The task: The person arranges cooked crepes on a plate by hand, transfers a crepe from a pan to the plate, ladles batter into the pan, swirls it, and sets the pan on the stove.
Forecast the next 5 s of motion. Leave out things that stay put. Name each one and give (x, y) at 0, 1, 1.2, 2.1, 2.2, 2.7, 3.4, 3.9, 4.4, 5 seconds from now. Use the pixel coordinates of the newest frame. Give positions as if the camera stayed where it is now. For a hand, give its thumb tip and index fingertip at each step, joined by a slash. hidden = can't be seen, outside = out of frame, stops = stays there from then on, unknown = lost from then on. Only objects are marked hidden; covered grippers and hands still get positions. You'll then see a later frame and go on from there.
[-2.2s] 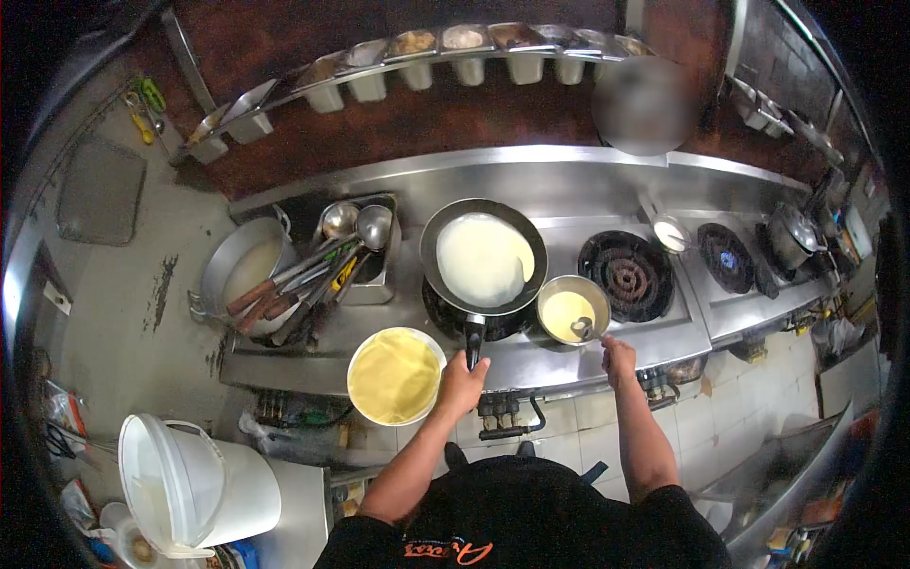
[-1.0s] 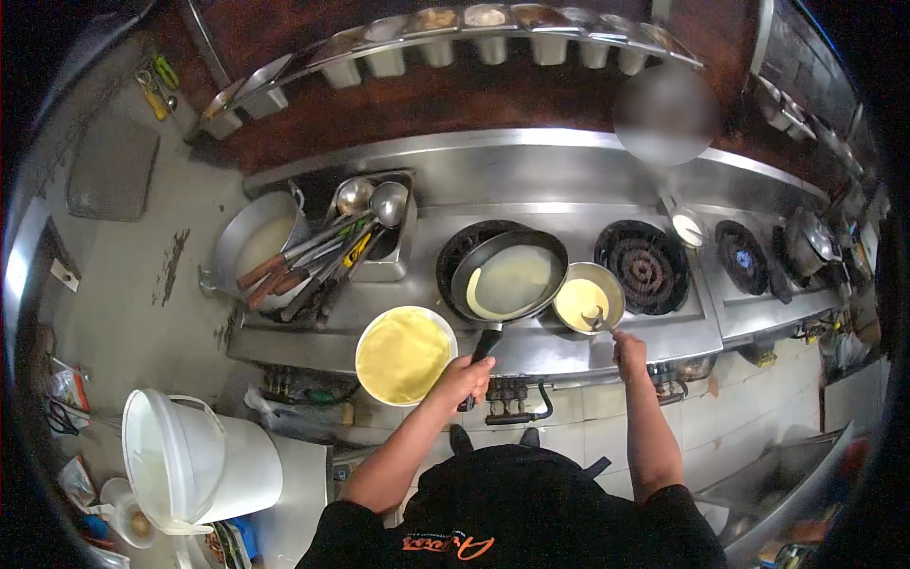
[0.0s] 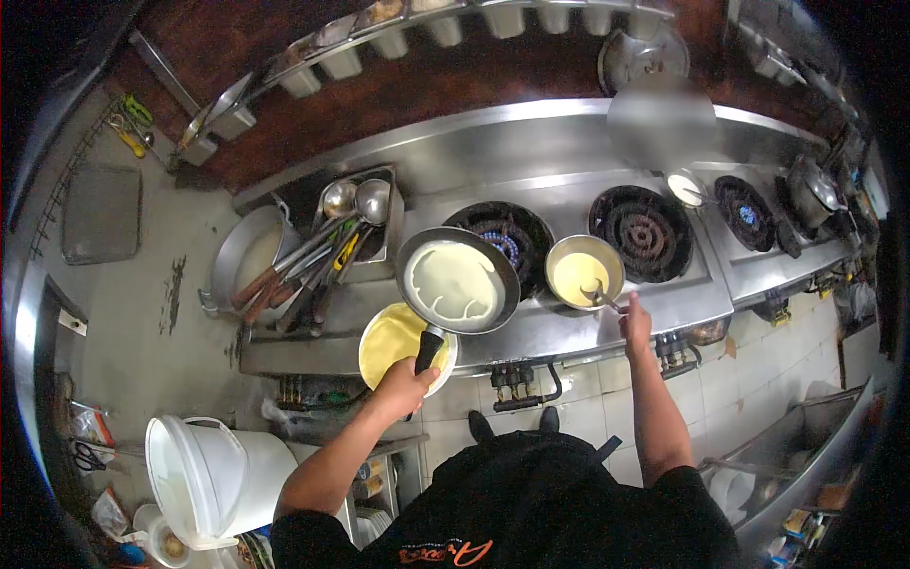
black frying pan: (458, 280) (469, 202) (478, 210) (487, 317) (482, 329) (427, 329) (430, 222) (493, 251) stops
left hand: (438, 372)/(425, 385) (481, 337)/(473, 343) (484, 341)/(478, 344) (440, 392)/(428, 402) (425, 394)/(410, 405) (356, 395)/(332, 403) (445, 326)/(436, 333) (505, 325)/(496, 333) (401, 316)/(400, 331) (379, 345)/(376, 332)
right hand: (629, 299)/(622, 310) (601, 357)/(616, 337) (604, 355)/(616, 338) (614, 394)/(622, 386) (612, 400)/(620, 394) (606, 401)/(610, 398) (619, 387)/(622, 384) (619, 403)/(623, 399) (496, 369)/(504, 379) (457, 339)/(465, 319)

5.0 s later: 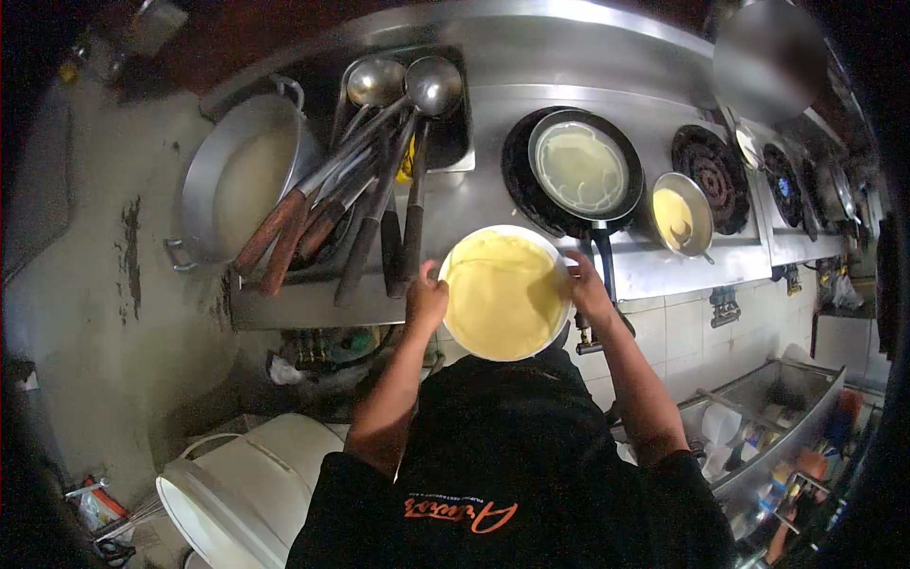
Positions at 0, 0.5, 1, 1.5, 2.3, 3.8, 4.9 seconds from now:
left hand: (443, 283)/(433, 264) (497, 272)/(497, 264) (498, 260)/(496, 260) (474, 270)/(474, 261) (470, 264)/(468, 263) (493, 260)/(483, 257) (469, 243)/(462, 236)
right hand: (561, 280)/(563, 253) (552, 283)/(551, 279) (534, 276)/(531, 264) (519, 271)/(519, 263) (537, 271)/(532, 262) (523, 259)/(526, 258) (527, 240)/(527, 230)

